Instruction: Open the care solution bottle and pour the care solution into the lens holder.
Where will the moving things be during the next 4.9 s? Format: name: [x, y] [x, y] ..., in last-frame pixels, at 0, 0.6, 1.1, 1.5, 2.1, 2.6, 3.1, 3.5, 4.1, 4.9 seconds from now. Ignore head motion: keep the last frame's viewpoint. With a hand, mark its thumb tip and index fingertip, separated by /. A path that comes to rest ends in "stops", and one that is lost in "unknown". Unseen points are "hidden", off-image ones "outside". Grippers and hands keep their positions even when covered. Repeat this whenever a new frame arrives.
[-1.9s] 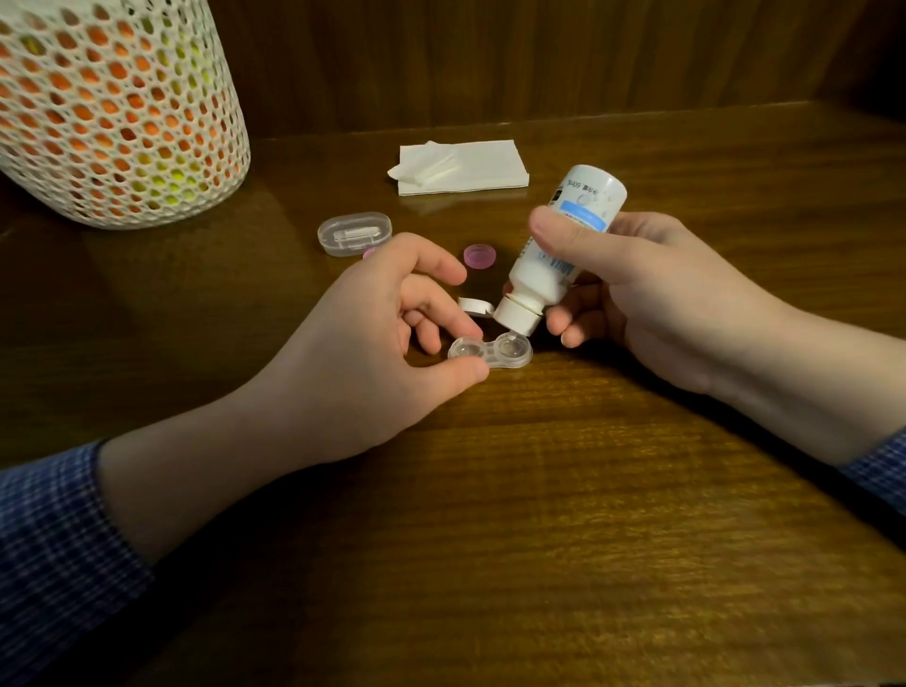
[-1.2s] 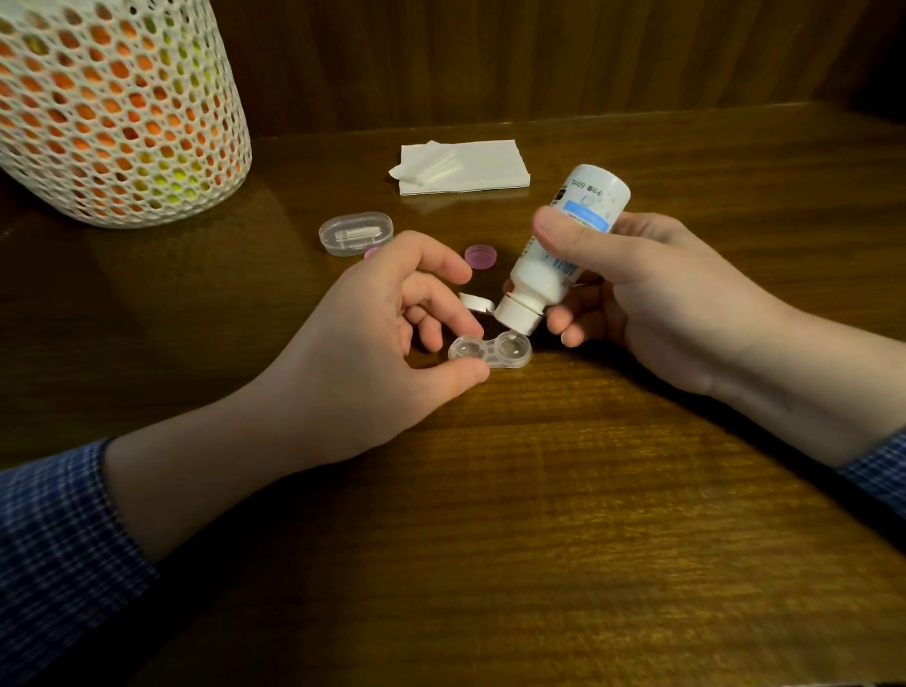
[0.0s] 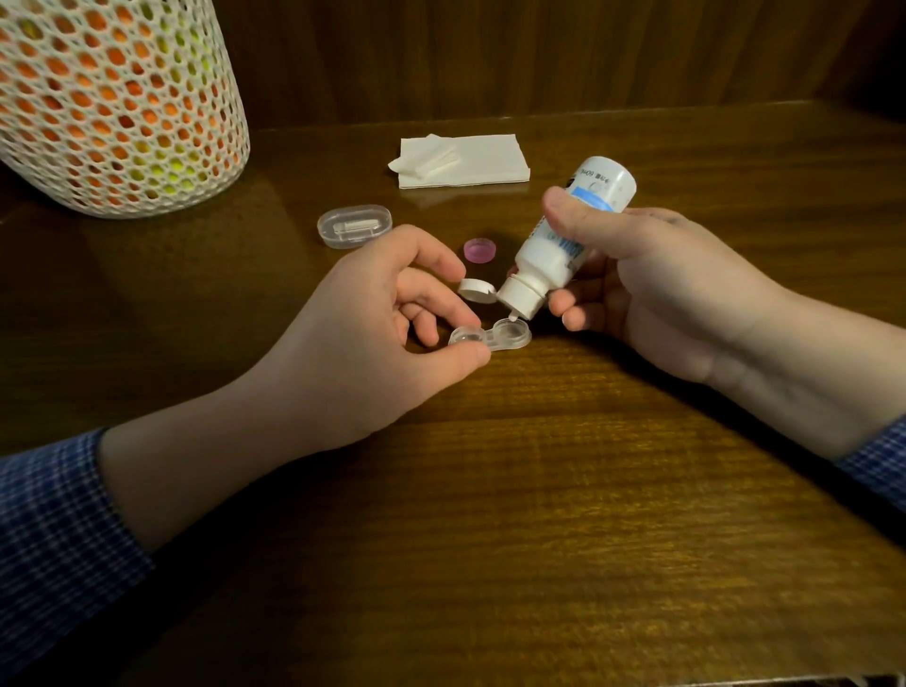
white care solution bottle: [571, 235] [566, 238] [568, 237] [565, 239] [585, 225] [596, 223] [600, 223] [591, 234] stops
clear two-well lens holder: [491, 337] [490, 339] [491, 339] [490, 340] [482, 340] [501, 350] [517, 335] stops
left hand: [494, 353]/[472, 276] [492, 358]/[473, 280] [494, 355]/[475, 281] [495, 361]/[474, 283] [504, 379]/[479, 279] [480, 385]/[489, 290] [529, 348]/[500, 271] [519, 352]/[483, 298] [517, 347]/[484, 316] [517, 348]/[478, 322]
right hand: [536, 191]/[527, 236] [532, 194]/[528, 239] [535, 186]/[530, 237] [529, 196]/[526, 232] [564, 169]/[556, 211] [577, 166]/[569, 210] [582, 166]/[576, 208] [549, 192]/[554, 230] [541, 203]/[546, 225] [545, 193]/[550, 221]

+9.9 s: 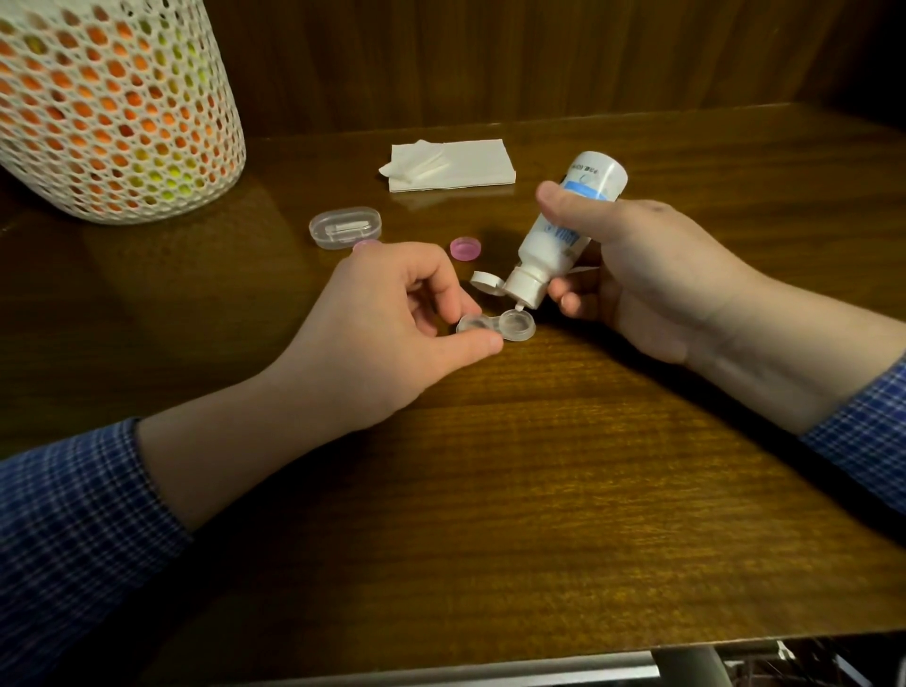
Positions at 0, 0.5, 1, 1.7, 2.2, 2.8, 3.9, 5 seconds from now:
white care solution bottle: [566, 227] [533, 218] [524, 222] [526, 222] [526, 221] [567, 182] [519, 193] [870, 127]
left hand: [503, 340]/[462, 321] [491, 351]/[450, 262] [487, 346]/[447, 252] [489, 345]/[449, 252] [486, 348]/[448, 255] [503, 331]/[432, 216] [454, 156]/[423, 101] [852, 101]/outside
right hand: [526, 184]/[534, 221] [497, 172]/[499, 210] [490, 179]/[491, 207] [490, 183]/[491, 210] [490, 183]/[490, 209] [562, 125]/[530, 178] [541, 141]/[495, 226] [807, 141]/[844, 120]

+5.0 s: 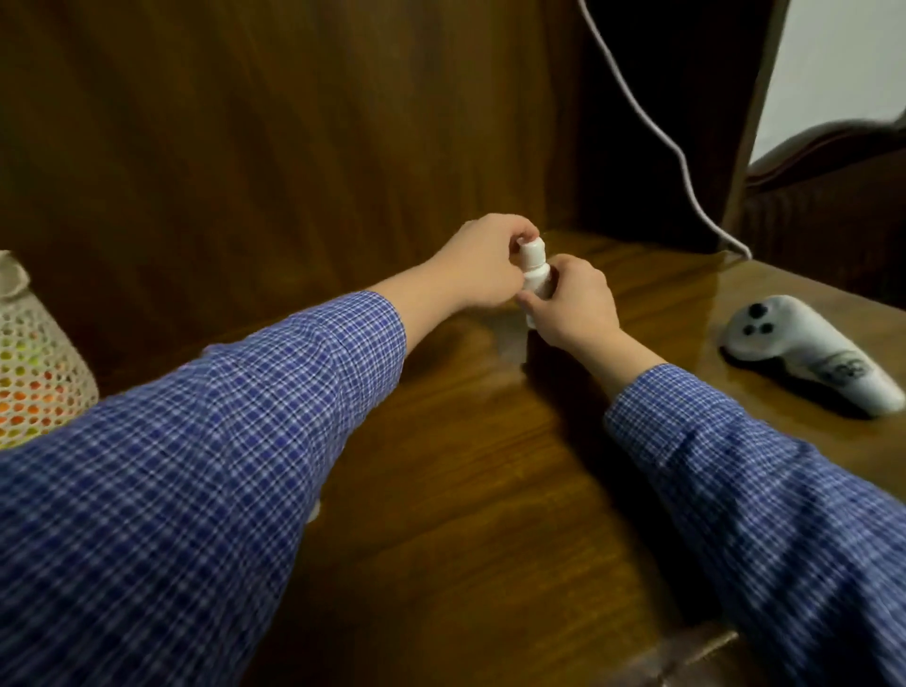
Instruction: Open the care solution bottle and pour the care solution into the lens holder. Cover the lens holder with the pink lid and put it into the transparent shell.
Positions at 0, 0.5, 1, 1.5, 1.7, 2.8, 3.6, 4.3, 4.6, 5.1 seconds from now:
pink round lid: [275, 445] [275, 445] [275, 445] [284, 447] [299, 430] [291, 512] stops
left hand: [512, 274]/[535, 235] [500, 273]/[504, 204] [201, 444]/[204, 417] [250, 517]/[244, 478] [264, 533]/[259, 477] [275, 542]/[265, 473] stops
right hand: [514, 291]/[535, 270] [545, 304]/[601, 253] [315, 440]/[312, 410] [281, 444]/[267, 439] [296, 436]/[288, 429] [296, 527]/[299, 516] [278, 538]/[288, 515] [277, 536]/[280, 515] [287, 531]/[279, 506] [286, 534]/[280, 512]

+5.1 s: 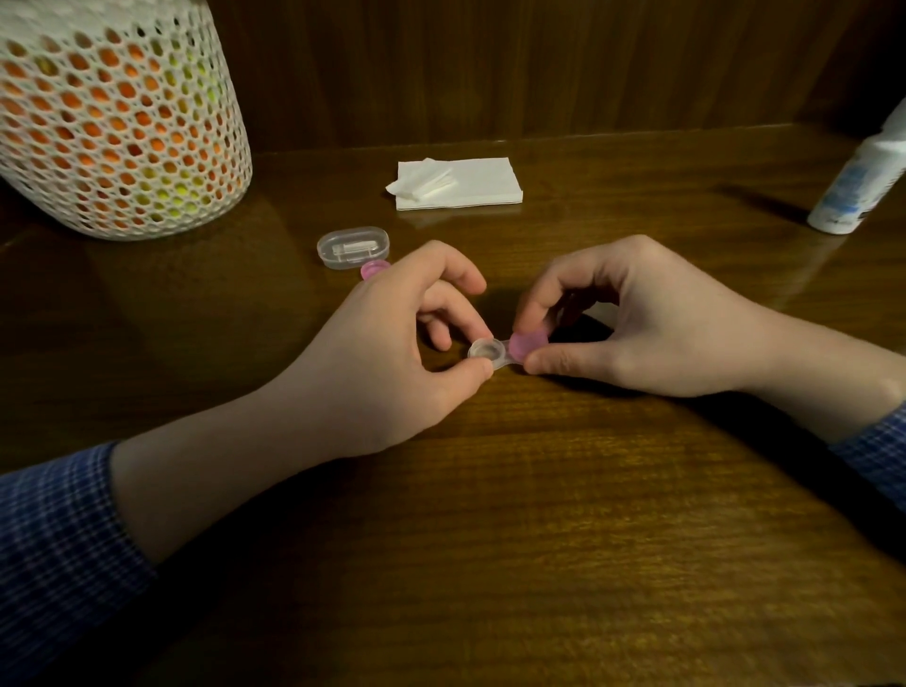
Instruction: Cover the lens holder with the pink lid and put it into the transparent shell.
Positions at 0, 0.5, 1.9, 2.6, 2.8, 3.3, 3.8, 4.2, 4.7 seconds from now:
left hand: [502, 367]/[492, 292] [500, 368]/[492, 294] [500, 366]/[493, 290] [500, 368]/[489, 293] [499, 367]/[488, 294] [493, 365]/[483, 301] stops
right hand: [527, 366]/[514, 339] [519, 370]/[510, 339] [519, 367]/[516, 350] [530, 362]/[516, 351] stops

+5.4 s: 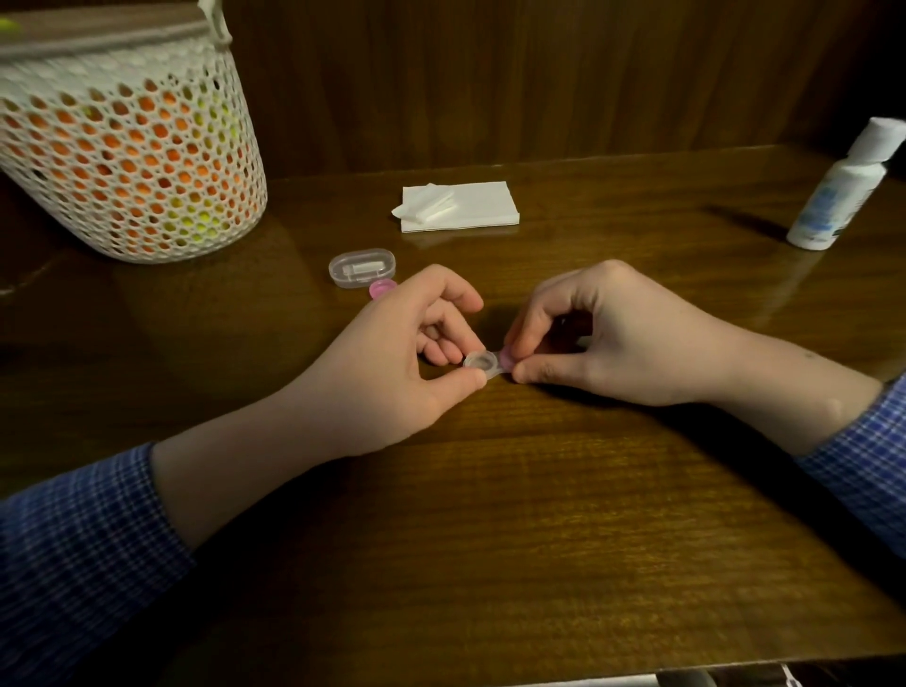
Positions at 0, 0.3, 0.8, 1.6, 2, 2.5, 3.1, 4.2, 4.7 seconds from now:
clear two-well lens holder: [498, 364] [500, 360] [493, 356] [467, 364] [392, 370] [391, 372] [409, 379] stops
pink round lid: [512, 358] [515, 352] [489, 341] [447, 364] [372, 372] [372, 373] [388, 380] stops
pink round lid: [382, 289] [382, 289] [382, 289] [382, 289] [382, 289] [408, 296] [449, 327] [425, 375] [425, 376]
left hand: [491, 378]/[488, 308] [491, 386]/[484, 307] [470, 372]/[476, 315] [473, 373]/[467, 305] [404, 390]/[396, 375] [388, 391]/[394, 376] [402, 395]/[414, 378] stops
right hand: [513, 376]/[507, 364] [515, 369]/[513, 351] [510, 361]/[500, 332] [472, 375]/[461, 310] [410, 301]/[417, 278] [399, 303]/[398, 281] [450, 342]/[447, 319] [417, 389]/[417, 375] [419, 393]/[422, 383]

